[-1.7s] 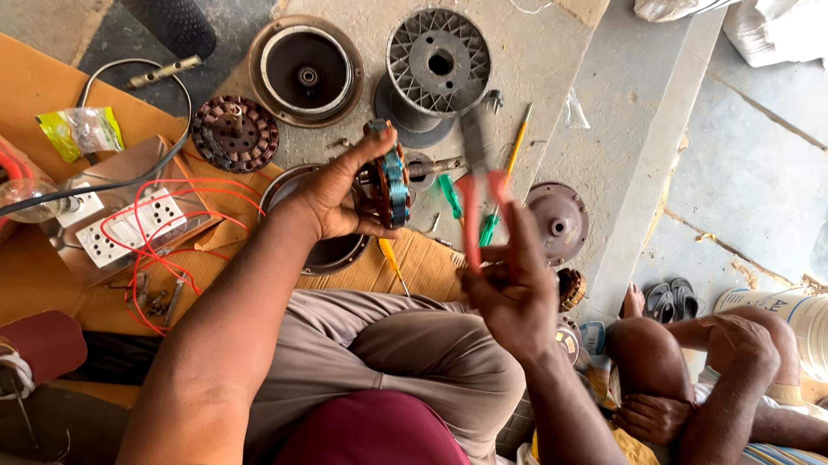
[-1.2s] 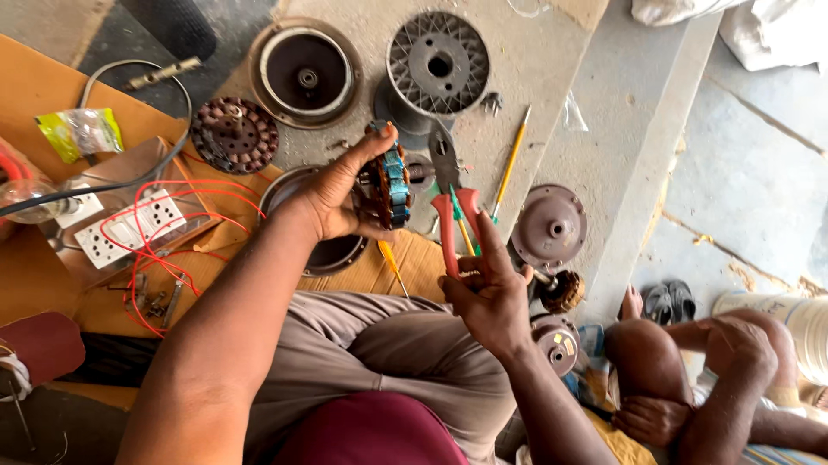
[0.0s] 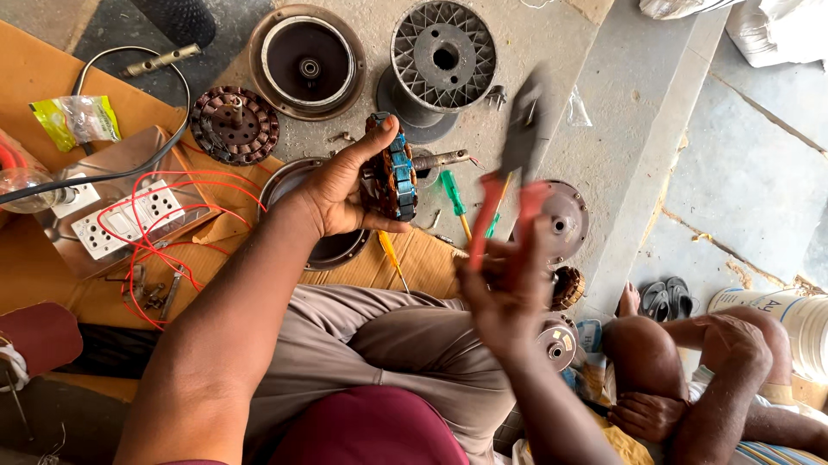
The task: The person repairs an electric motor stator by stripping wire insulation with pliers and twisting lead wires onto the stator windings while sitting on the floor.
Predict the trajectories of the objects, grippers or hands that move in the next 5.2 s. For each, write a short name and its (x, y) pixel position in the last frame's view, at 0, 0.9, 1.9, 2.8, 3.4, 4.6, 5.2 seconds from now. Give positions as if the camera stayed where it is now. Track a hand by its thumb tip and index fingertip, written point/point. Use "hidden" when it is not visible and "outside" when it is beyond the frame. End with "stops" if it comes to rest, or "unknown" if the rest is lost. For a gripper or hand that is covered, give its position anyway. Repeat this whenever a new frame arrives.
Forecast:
red-handled pliers: (515, 178) (439, 204) (473, 193) (533, 174) (499, 190) (470, 210) (461, 198)
left hand: (382, 124)/(402, 148) (400, 164)/(403, 152) (403, 212)/(392, 135) (411, 241)/(383, 110) (408, 244)/(385, 119) (407, 174)/(392, 135) (394, 131)/(395, 135)
right hand: (459, 270)/(525, 212) (455, 270)/(497, 202) (461, 289)/(508, 207) (482, 284)/(557, 215) (479, 292)/(530, 214) (466, 299)/(513, 226) (451, 289)/(491, 221)

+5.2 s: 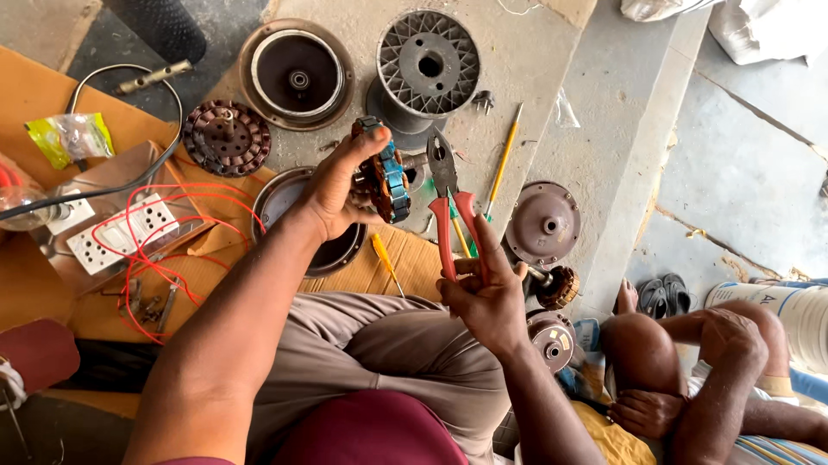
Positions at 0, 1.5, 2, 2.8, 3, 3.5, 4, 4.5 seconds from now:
red-handled pliers: (450, 200) (508, 166) (497, 228) (474, 192) (475, 189) (472, 201) stops
blue stator with copper windings and shaft: (384, 172) (383, 174) (378, 174) (305, 244) (299, 243) (297, 277) (396, 338) (367, 275)
left hand: (380, 136)/(384, 141) (389, 166)/(383, 142) (385, 165)/(377, 140) (203, 224)/(332, 201) (198, 223)/(345, 211) (215, 245)/(334, 234) (408, 266)/(470, 283) (426, 278)/(445, 280)
right hand: (444, 290)/(481, 222) (458, 265)/(526, 204) (465, 289)/(493, 251) (480, 219)/(480, 213) (483, 228)/(485, 222) (504, 221)/(506, 206) (368, 330)/(349, 307) (455, 361)/(447, 318)

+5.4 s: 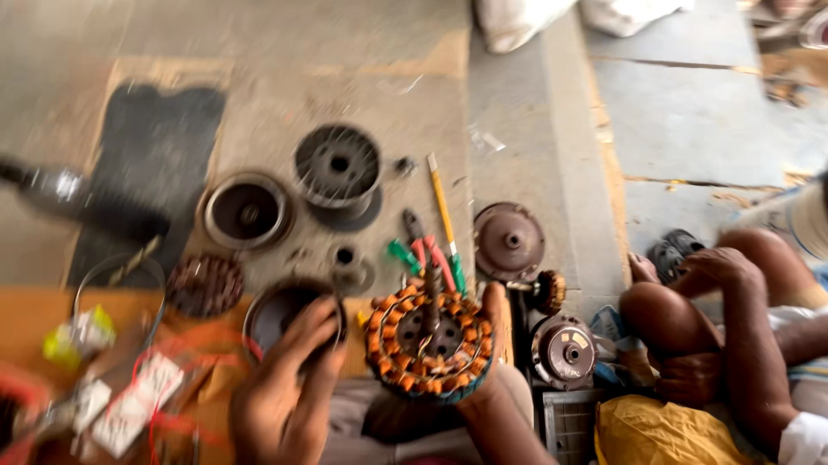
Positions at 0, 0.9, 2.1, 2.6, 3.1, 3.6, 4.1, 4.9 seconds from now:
blue stator with copper windings and shaft: (430, 344) (400, 368) (406, 380) (402, 376) (397, 381) (395, 374) (396, 372) (396, 365)
small narrow grey spool: (349, 267) (349, 267) (349, 267) (349, 267) (349, 267) (298, 231) (307, 232) (307, 232)
left hand: (328, 349)/(321, 323) (366, 327)/(378, 314) (362, 349)/(359, 321) (367, 343)/(358, 325) (361, 258)/(320, 221) (304, 219)/(287, 208) (295, 318)/(299, 324) (297, 347)/(294, 346)
right hand: (498, 282)/(428, 256) (465, 297)/(381, 313) (456, 326)/(382, 356) (443, 325)/(381, 358) (435, 328)/(377, 363) (433, 328)/(378, 358) (429, 326)/(377, 356) (422, 319)/(381, 342)

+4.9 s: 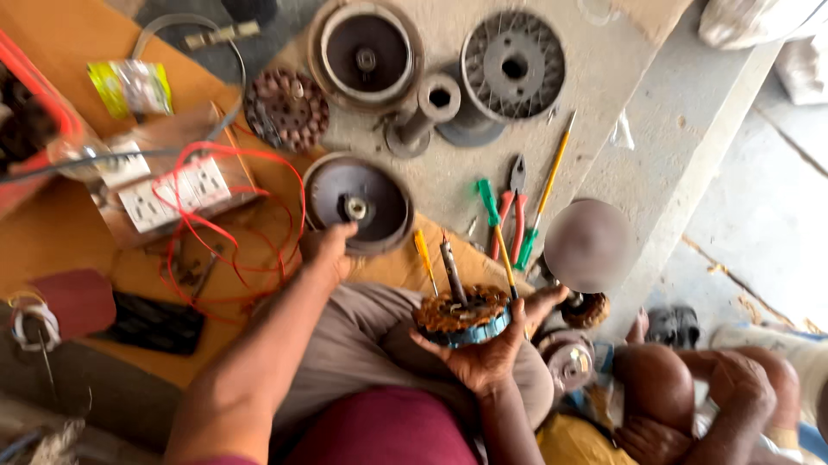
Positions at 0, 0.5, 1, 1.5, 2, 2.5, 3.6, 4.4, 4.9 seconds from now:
blue stator with copper windings and shaft: (463, 316) (437, 270) (437, 266) (435, 264) (421, 258) (411, 247) hidden (463, 351) (563, 396)
dark round motor cover: (357, 204) (372, 220) (392, 229) (397, 228) (404, 225) (430, 234) (500, 293) outside outside
left hand: (353, 221)/(347, 214) (338, 226)/(337, 220) (357, 236)/(369, 209) (362, 235)/(383, 203) (374, 254)/(384, 204) (396, 276)/(416, 223) (442, 254)/(450, 253) (522, 448)/(509, 369) outside
right hand: (522, 300)/(453, 281) (448, 268)/(458, 239) (445, 262)/(465, 234) (450, 254)/(453, 229) (440, 243)/(438, 232) (451, 230)/(412, 226) (555, 262)/(487, 224) (657, 401)/(545, 327) (717, 400)/(620, 353)

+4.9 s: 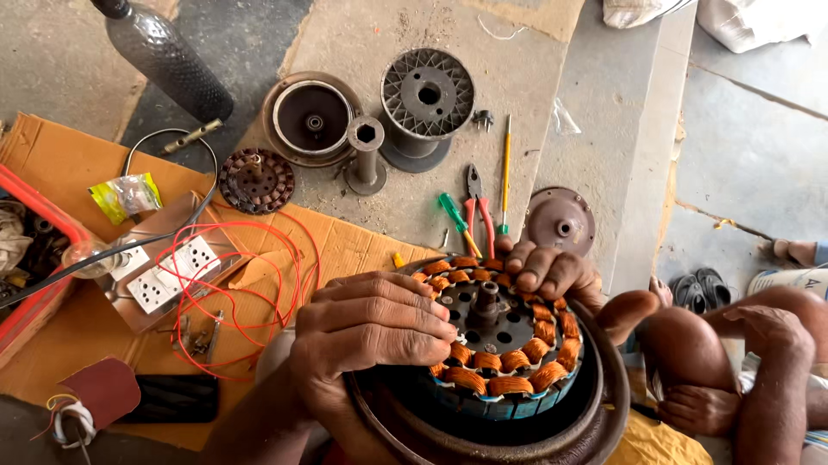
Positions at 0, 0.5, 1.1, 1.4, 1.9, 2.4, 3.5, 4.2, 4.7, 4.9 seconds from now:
blue stator with copper windings and shaft: (489, 336) (485, 343) (428, 306) (393, 285) (385, 267) (351, 255) (364, 271) (361, 262) (356, 287) (364, 307)
dark round motor cover: (489, 381) (473, 373) (416, 271) (376, 275) (360, 248) (495, 190) (457, 187) (468, 194) stops
left hand: (435, 431)/(437, 357) (412, 399)/(424, 365) (378, 275)/(377, 250) (353, 255)/(347, 248) (334, 236)/(338, 233) (324, 270)/(323, 270) (347, 283)/(351, 282) (336, 271)/(354, 279) (303, 284)/(349, 228) (322, 304)/(356, 243)
right hand: (597, 283)/(497, 269) (635, 331)/(540, 310) (520, 237)/(462, 229) (430, 236)/(403, 246) (418, 223)/(399, 229) (512, 188)/(517, 183) (448, 228)/(442, 213) (358, 242)/(360, 234) (421, 226)/(409, 215) (431, 251)/(420, 236)

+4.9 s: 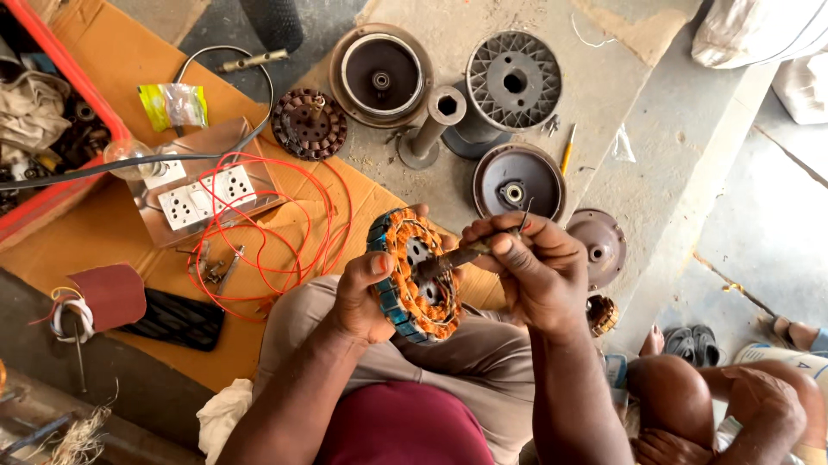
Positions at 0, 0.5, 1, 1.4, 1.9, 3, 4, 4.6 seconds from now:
blue stator with copper windings and shaft: (415, 274) (437, 289) (477, 287) (472, 281) (499, 299) (648, 154) (544, 218) (524, 273)
left hand: (386, 261)/(423, 206) (395, 276)/(436, 247) (443, 271)/(432, 248) (456, 263)/(435, 242) (535, 299)/(483, 226) (582, 161)/(521, 98) (530, 172)/(544, 193) (500, 221)/(543, 239)
right hand: (506, 238)/(498, 220) (536, 220)/(517, 212) (523, 194)/(503, 192) (521, 195)/(502, 193) (519, 310)/(470, 268) (635, 127)/(681, 147) (548, 249)/(553, 196) (595, 275)/(599, 254)

